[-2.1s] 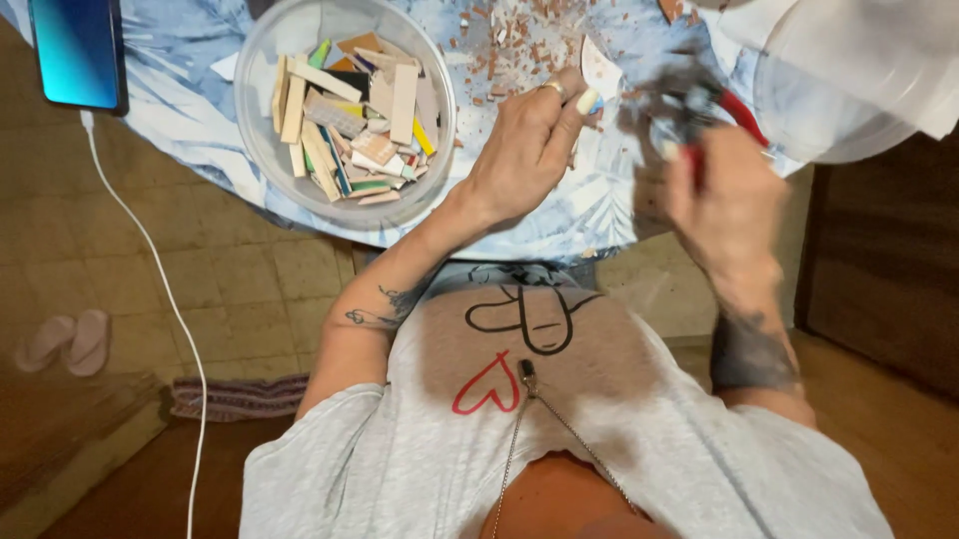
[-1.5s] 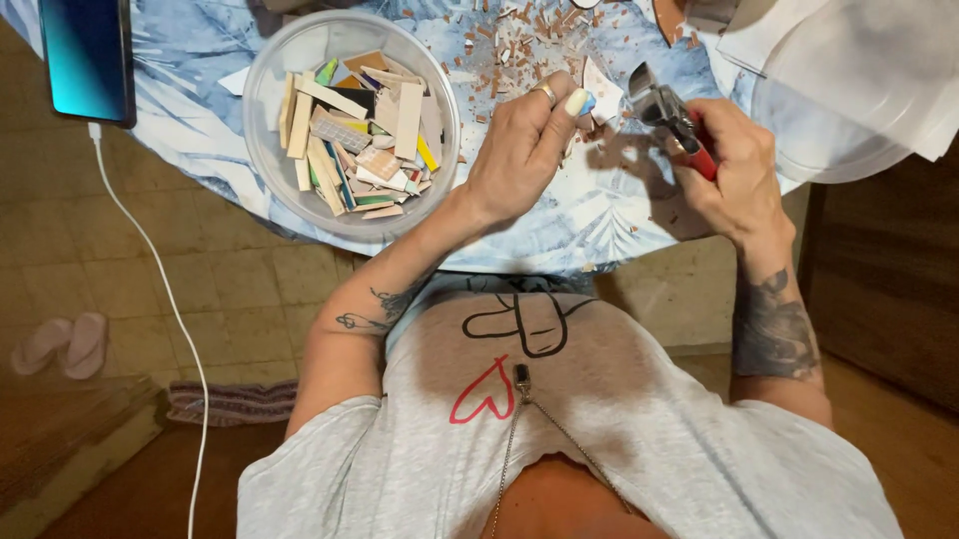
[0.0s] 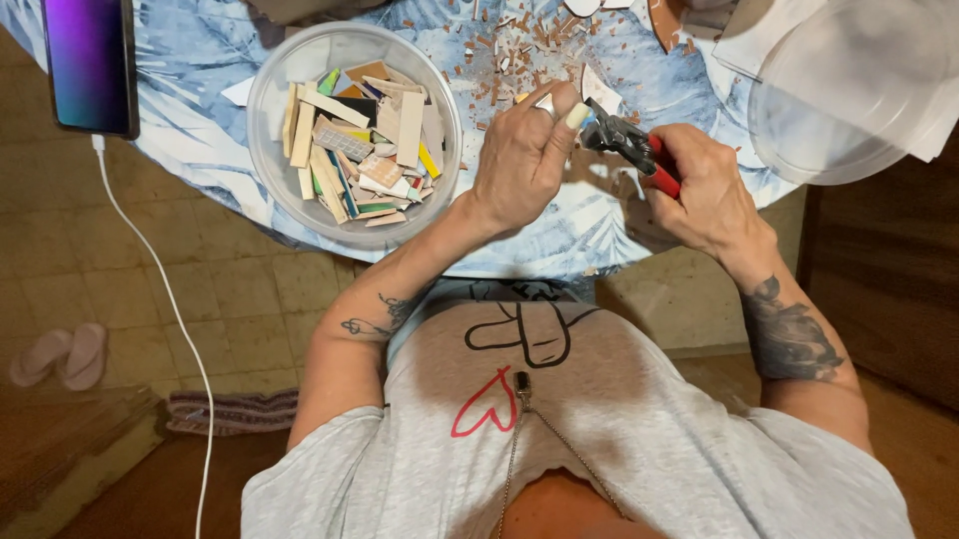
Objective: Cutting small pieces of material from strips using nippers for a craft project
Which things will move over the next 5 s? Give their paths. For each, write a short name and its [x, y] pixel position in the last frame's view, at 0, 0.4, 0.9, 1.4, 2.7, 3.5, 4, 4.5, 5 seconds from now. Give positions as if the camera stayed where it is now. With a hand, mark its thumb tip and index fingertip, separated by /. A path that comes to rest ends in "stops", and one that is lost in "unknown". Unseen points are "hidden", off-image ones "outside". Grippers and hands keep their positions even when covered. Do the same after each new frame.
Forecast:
red-handled tile nippers: [637, 151] [638, 160] [638, 160] [640, 164] [647, 165] [651, 167] stops
small blue and yellow tile piece: [589, 114] [596, 121] [600, 123] [602, 127] [597, 143] [594, 160] stops
left hand: [573, 115]/[555, 146] [581, 122]/[572, 151] [586, 120]/[563, 164] [588, 121]/[577, 153] [585, 139]/[575, 161] [587, 156]/[572, 174] [588, 157]/[579, 187] [589, 155]/[581, 172] [590, 164]/[584, 182]
right hand: [652, 179]/[651, 154] [659, 183]/[664, 184] [655, 196]/[648, 148] [659, 197]/[659, 191] [674, 192]/[665, 175] [690, 193]/[668, 142] [697, 189]/[692, 182] [698, 195]/[667, 149] [700, 196]/[671, 141]

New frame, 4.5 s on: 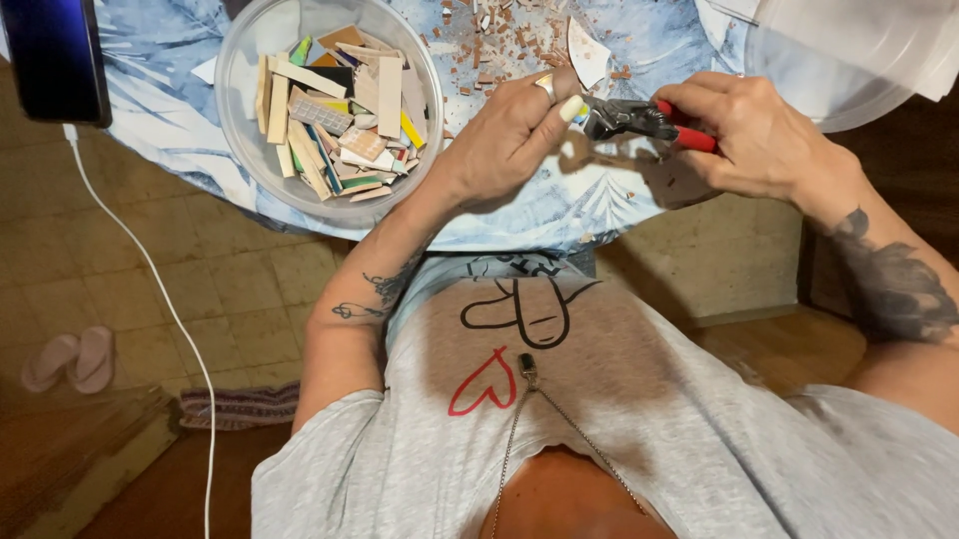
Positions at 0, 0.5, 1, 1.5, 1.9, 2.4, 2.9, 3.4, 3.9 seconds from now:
red-handled tile nippers: [649, 123] [647, 122] [637, 114] [636, 116] [633, 117] [630, 116] [630, 120] [637, 125] [637, 114]
small blue and yellow tile piece: [581, 115] [580, 120] [572, 105] [571, 106] [569, 104] [567, 101] [568, 107] [571, 119] [575, 102]
left hand: [573, 107]/[567, 129] [573, 116]/[571, 139] [566, 101]/[567, 113] [561, 102]/[555, 129] [557, 96]/[554, 123] [556, 93]/[549, 120] [557, 97]/[556, 124] [565, 106]/[552, 140] [563, 99]/[567, 110]
right hand: [693, 150]/[658, 103] [694, 150]/[662, 95] [670, 142]/[652, 97] [667, 143]/[661, 110] [663, 137]/[659, 124] [657, 150]/[640, 103] [664, 151]/[672, 145] [674, 146]/[651, 97] [662, 140]/[658, 121]

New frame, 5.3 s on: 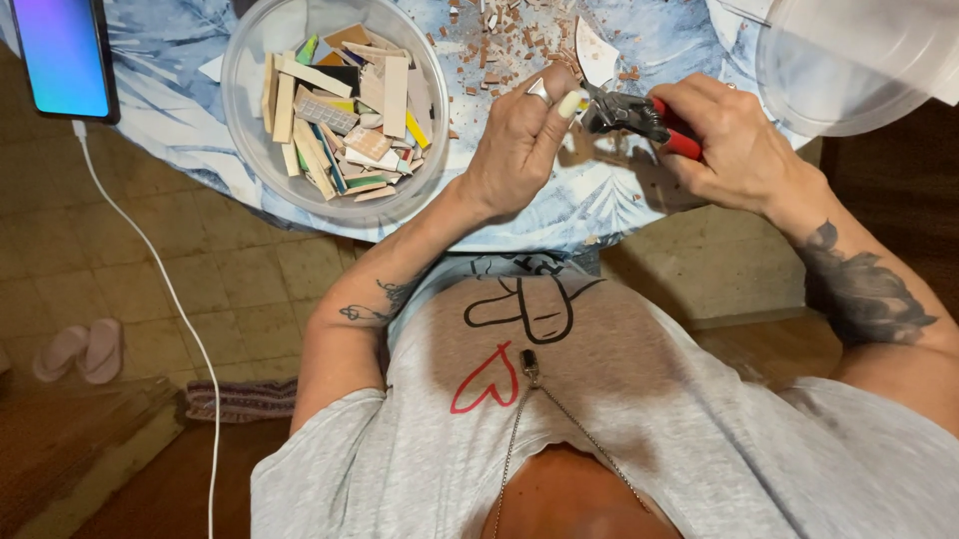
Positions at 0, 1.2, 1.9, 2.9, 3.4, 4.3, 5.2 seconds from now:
red-handled tile nippers: [641, 120] [714, 94] [672, 98] [656, 100] [686, 76] [658, 99] [652, 104]
small blue and yellow tile piece: [581, 103] [585, 92] [588, 107] [586, 115] [574, 86] [556, 108] [565, 107]
left hand: [572, 101]/[570, 121] [575, 108]/[583, 111] [571, 148]/[579, 136] [579, 115]/[585, 150] [562, 72]/[577, 100] [536, 120]/[523, 131] [551, 113]/[537, 129]
right hand: [673, 151]/[653, 102] [619, 128]/[641, 107] [593, 117]/[622, 101] [589, 127]/[612, 99] [647, 95]/[660, 77] [679, 128]/[656, 86] [689, 131]/[657, 83]

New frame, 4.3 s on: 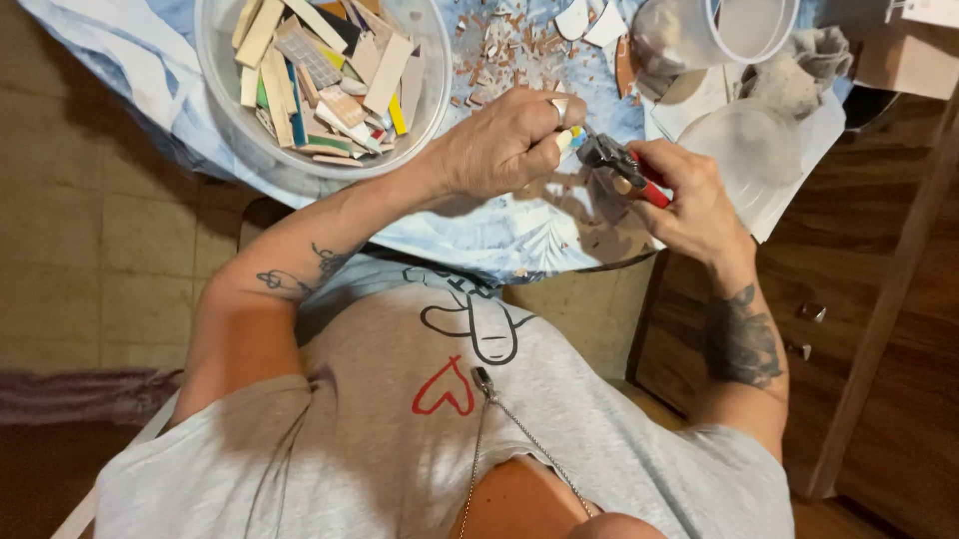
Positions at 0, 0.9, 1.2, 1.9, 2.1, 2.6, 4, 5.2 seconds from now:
small blue and yellow tile piece: [575, 135] [572, 139] [582, 134] [586, 133] [588, 135] [590, 139] [586, 140] [577, 164]
left hand: [564, 136]/[531, 146] [562, 139]/[537, 150] [566, 133]/[554, 144] [581, 126]/[560, 143] [588, 123]/[559, 146] [584, 131]/[564, 152] [580, 135]/[549, 166] [557, 159]/[566, 159]
right hand: [634, 193]/[625, 154] [640, 198]/[623, 153] [643, 194]/[625, 159] [638, 186]/[633, 143] [648, 195]/[635, 147] [633, 184]/[631, 149] [624, 193]/[625, 163] [638, 209]/[629, 185]

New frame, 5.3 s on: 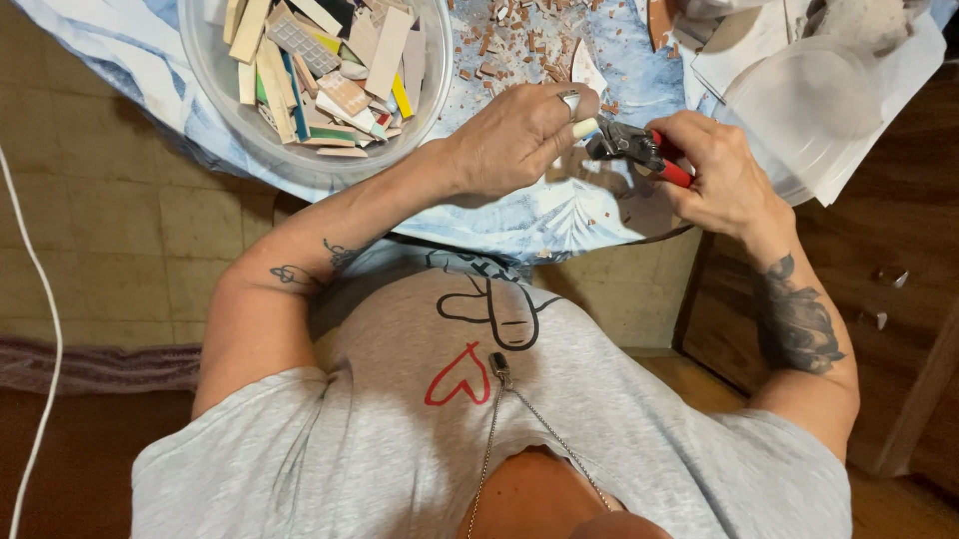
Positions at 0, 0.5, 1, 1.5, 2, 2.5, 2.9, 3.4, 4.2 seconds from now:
red-handled tile nippers: [640, 148] [642, 150] [633, 146] [626, 138] [620, 149] [616, 140] [621, 102] stops
small blue and yellow tile piece: [592, 135] [594, 132] [596, 120] [596, 100] [595, 102] [586, 98] [588, 104] [585, 128] hidden
left hand: [570, 131]/[574, 131] [576, 130]/[571, 139] [586, 113]/[543, 145] [588, 99]/[563, 120] [584, 101]/[572, 116] [574, 100]/[587, 102] [575, 117]/[575, 130] [571, 161]/[575, 154] [278, 59]/[322, 19]
right hand: [672, 182]/[651, 135] [657, 170]/[670, 172] [642, 174]/[645, 132] [639, 179]/[635, 155] [618, 188]/[623, 135] [626, 177]/[621, 152] [603, 132]/[657, 82] [595, 167]/[602, 124] outside

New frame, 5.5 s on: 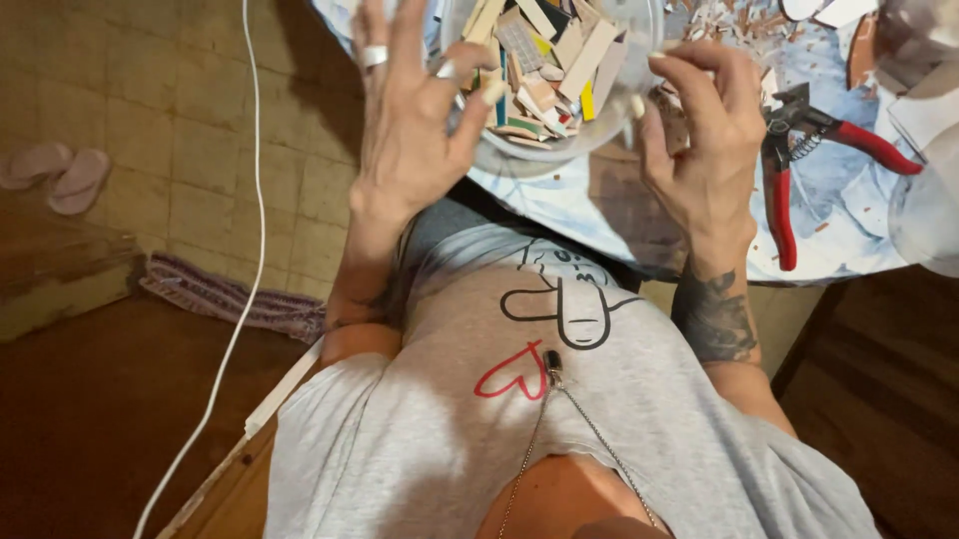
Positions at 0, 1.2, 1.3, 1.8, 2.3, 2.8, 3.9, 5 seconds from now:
red-handled tile nippers: [806, 138] [806, 138] [806, 138] [806, 138] [806, 138] [806, 138] [797, 128] [820, 121]
orange tile strip: hidden hidden hidden [545, 50] [545, 50] hidden [698, 68] [747, 117]
left hand: [485, 86]/[484, 62] [494, 105]/[456, 19] [494, 94]/[465, 13] [474, 89]/[465, 80] [491, 98]/[470, 61] [503, 77]/[502, 30] [679, 100]/[705, 50] [750, 113]/[730, 130]
right hand: [648, 99]/[664, 63] [513, 101]/[511, 21] [512, 95]/[523, 49] [573, 137]/[562, 125] [562, 82]/[544, 24] [591, 15]/[629, 1] [765, 166]/[811, 185] [834, 176]/[844, 108]

